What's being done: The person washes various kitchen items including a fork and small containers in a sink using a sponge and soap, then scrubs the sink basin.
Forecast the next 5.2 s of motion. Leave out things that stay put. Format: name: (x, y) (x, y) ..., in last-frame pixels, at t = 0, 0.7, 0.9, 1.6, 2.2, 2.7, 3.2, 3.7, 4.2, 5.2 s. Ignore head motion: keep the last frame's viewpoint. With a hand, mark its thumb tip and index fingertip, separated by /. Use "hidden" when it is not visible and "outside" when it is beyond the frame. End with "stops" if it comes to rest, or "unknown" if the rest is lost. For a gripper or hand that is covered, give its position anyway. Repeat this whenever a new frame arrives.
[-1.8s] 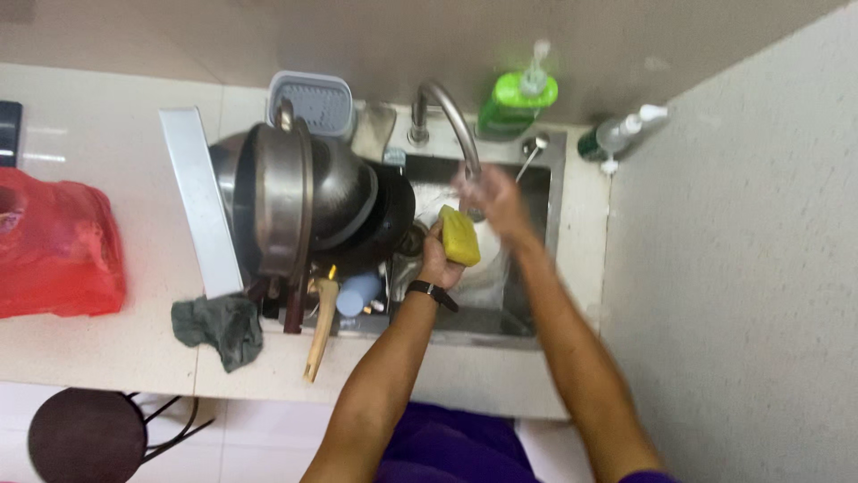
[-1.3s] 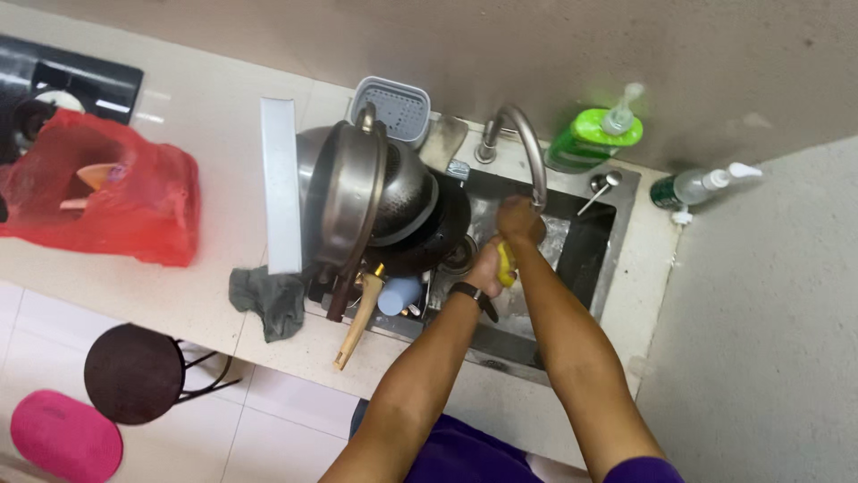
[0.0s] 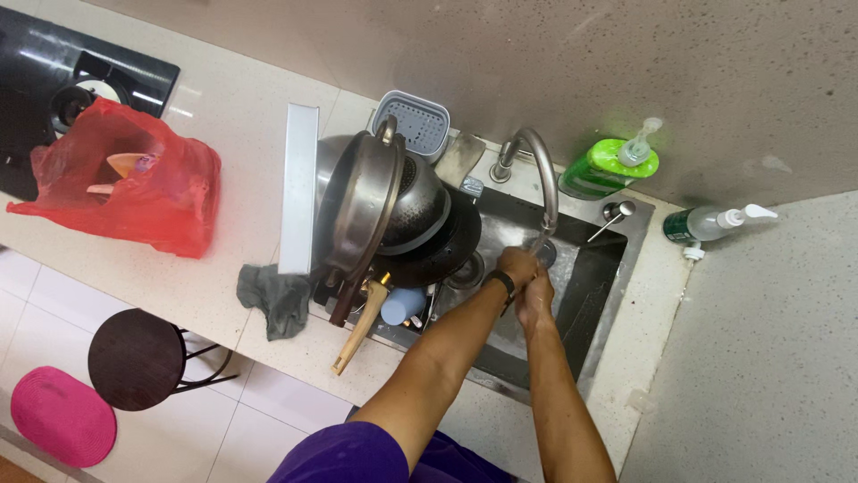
yellow and green sponge: hidden (558, 282) (560, 284) (522, 239) (530, 250) (521, 250) (512, 250) (503, 250) (520, 267) (521, 257)
left hand: (542, 249)/(536, 256) (533, 204)/(531, 220) (551, 205)/(545, 216) (498, 259)/(508, 263) (510, 246)/(514, 236) (528, 232)/(529, 248) (536, 238)/(533, 260) (496, 247)/(514, 254) (502, 263)/(518, 248) (523, 273)/(531, 279)
right hand: (541, 259)/(523, 253) (562, 260)/(550, 261) (566, 270)/(563, 270) (513, 233)/(521, 234) (537, 237)/(526, 241) (532, 267)/(525, 259) (534, 257)/(531, 255) (507, 226)/(501, 228) (529, 243)/(515, 245) (512, 237)/(517, 229)

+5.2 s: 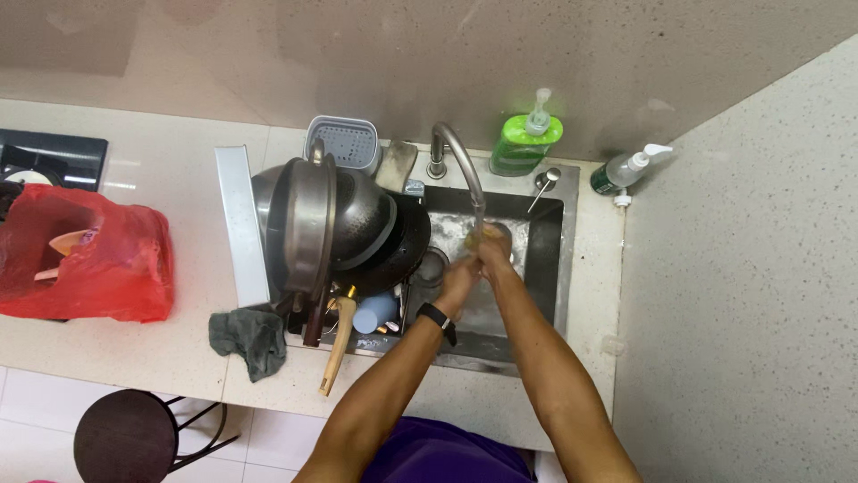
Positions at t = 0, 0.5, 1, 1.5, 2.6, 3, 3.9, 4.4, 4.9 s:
yellow and green sponge: (475, 240) (472, 233) hidden hidden (469, 284) (446, 275) (461, 291) (508, 280) (542, 316)
curved metal faucet: (457, 149) (457, 149) (457, 149) (457, 149) (457, 149) (447, 154) (443, 162) (444, 153) (444, 153)
left hand: (480, 254)/(489, 258) (465, 215)/(479, 214) (484, 234)/(487, 229) (454, 269)/(462, 285) (450, 209)/(437, 196) (445, 149)/(426, 149) (450, 144)/(446, 136) (495, 260)/(506, 268) (484, 293)/(517, 287)
right hand: (461, 224)/(464, 215) (459, 219)/(452, 215) (477, 237)/(473, 234) (461, 292)/(462, 277) (475, 272)/(473, 264) (458, 261)/(449, 254) (477, 277)/(468, 274) (496, 282)/(514, 266) (517, 319)/(553, 306)

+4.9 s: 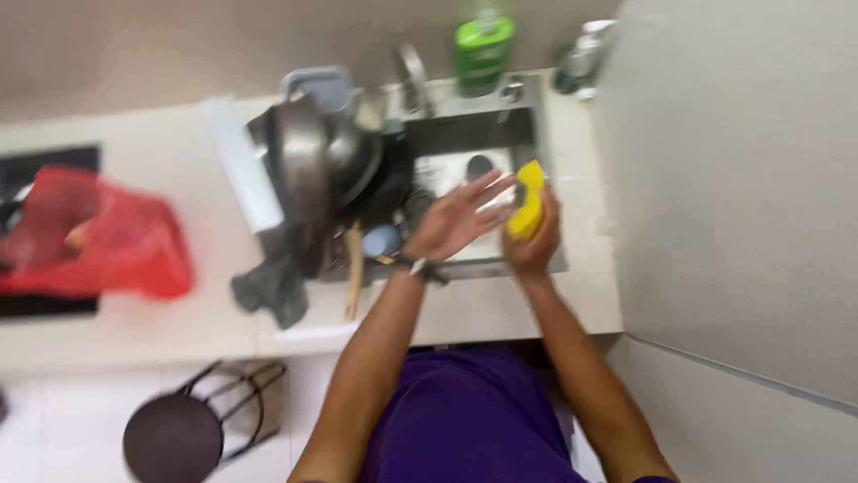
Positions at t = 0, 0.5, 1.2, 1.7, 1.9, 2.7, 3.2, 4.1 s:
yellow and green sponge: (527, 201) (396, 257) (223, 272) (217, 279) stops
dark gray cloth: (272, 290) (272, 290) (258, 302) (379, 290) (414, 278) (449, 209) (456, 189) hidden
curved metal faucet: (412, 74) (412, 74) (412, 74) (412, 74) (412, 74) (422, 36) (424, 41) (415, 51)
left hand: (470, 189)/(499, 183) (389, 268)/(376, 246) (218, 286)/(209, 272) (366, 299)/(374, 263) (428, 292)/(440, 262) (449, 199)/(463, 203) (438, 179)/(463, 182) (440, 162)/(450, 173)
right hand: (505, 210)/(533, 186) (394, 277)/(392, 261) (286, 303)/(281, 285) (390, 302)/(395, 288) (427, 277)/(423, 266) (428, 54)/(431, 57) (434, 75)/(437, 77) (448, 174)/(442, 184)

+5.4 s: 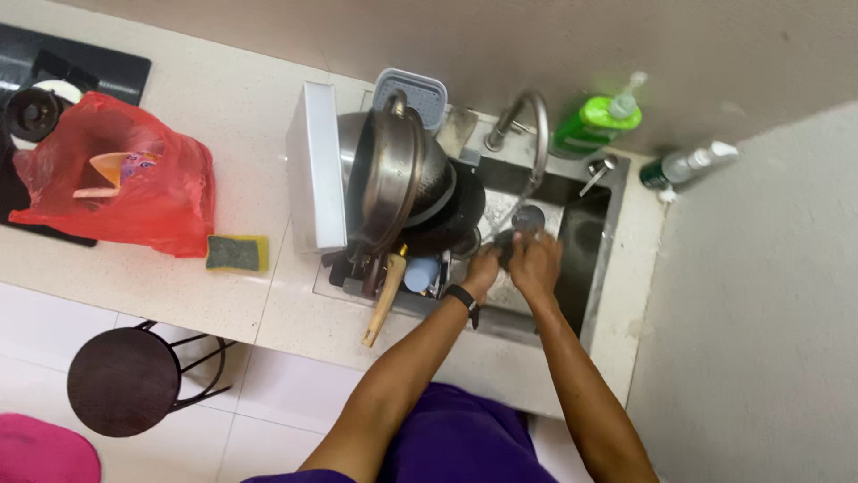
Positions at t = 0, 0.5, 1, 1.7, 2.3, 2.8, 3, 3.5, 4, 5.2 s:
dark gray cloth: (504, 248) (525, 246) (510, 274) (504, 284) (485, 291) (493, 285) (499, 285) (505, 279) (502, 263) (505, 285)
left hand: (502, 239)/(508, 234) (525, 261)/(518, 222) (523, 279)/(528, 261) (504, 283)/(498, 273) (482, 291)/(474, 279) (491, 287)/(485, 281) (497, 288)/(491, 282) (505, 279)/(498, 262) (494, 251)/(489, 247) (484, 260)/(494, 268)
right hand: (521, 231)/(523, 225) (544, 250)/(547, 246) (522, 270)/(525, 265) (619, 340)/(623, 320) (490, 197)/(479, 191) (532, 249)/(547, 241) (540, 258)/(556, 247) (542, 255)/(553, 246) (522, 262)/(535, 251) (528, 258)/(538, 247)

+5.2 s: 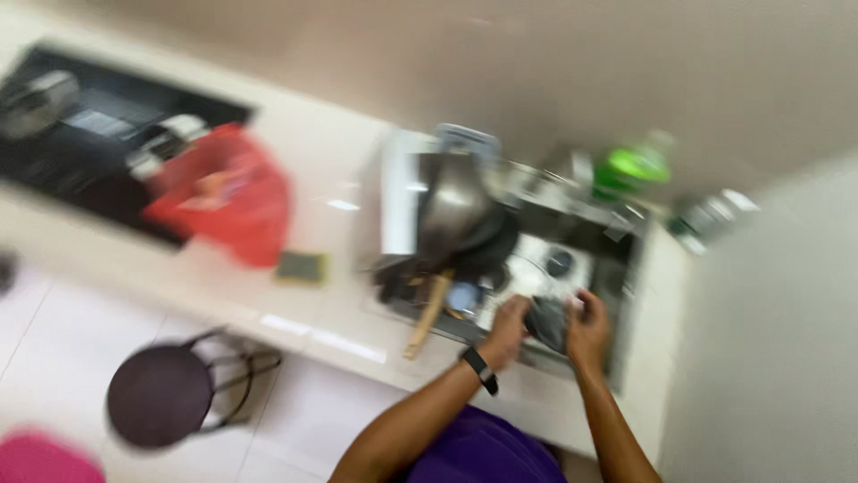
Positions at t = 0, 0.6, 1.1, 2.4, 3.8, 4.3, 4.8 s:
dark gray cloth: (546, 322) (552, 310) (557, 296) (584, 307) hidden (565, 294) (573, 299)
left hand: (526, 297)/(534, 306) (536, 321)/(529, 287) (579, 332)/(576, 281) (578, 291)/(609, 278) (552, 314)/(583, 294) (569, 307)/(553, 313) (582, 321)/(576, 322)
right hand: (569, 296)/(578, 287) (560, 297)/(564, 298) (578, 300)/(577, 289) (572, 319)/(563, 289) (546, 318)/(543, 319) (570, 288)/(574, 288) (576, 283)/(579, 292)

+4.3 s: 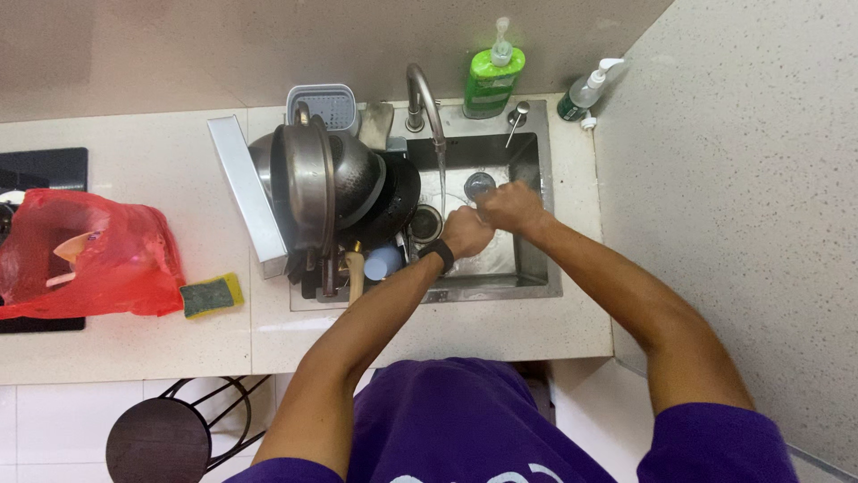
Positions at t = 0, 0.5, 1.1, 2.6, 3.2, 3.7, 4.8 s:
dark gray cloth: (483, 212) (488, 216) (484, 248) (433, 233) (457, 237) (433, 276) (444, 277)
left hand: (490, 223)/(479, 235) (505, 232)/(499, 237) (478, 244)/(477, 254) (449, 234)/(456, 240) (451, 240)/(450, 233) (433, 270)/(437, 267) (446, 270)/(446, 268)
right hand: (484, 205)/(489, 204) (484, 199)/(489, 207) (499, 267)/(496, 256) (441, 109)/(433, 111) (492, 206)/(492, 194) (571, 118)/(590, 103) (572, 80)/(612, 72)

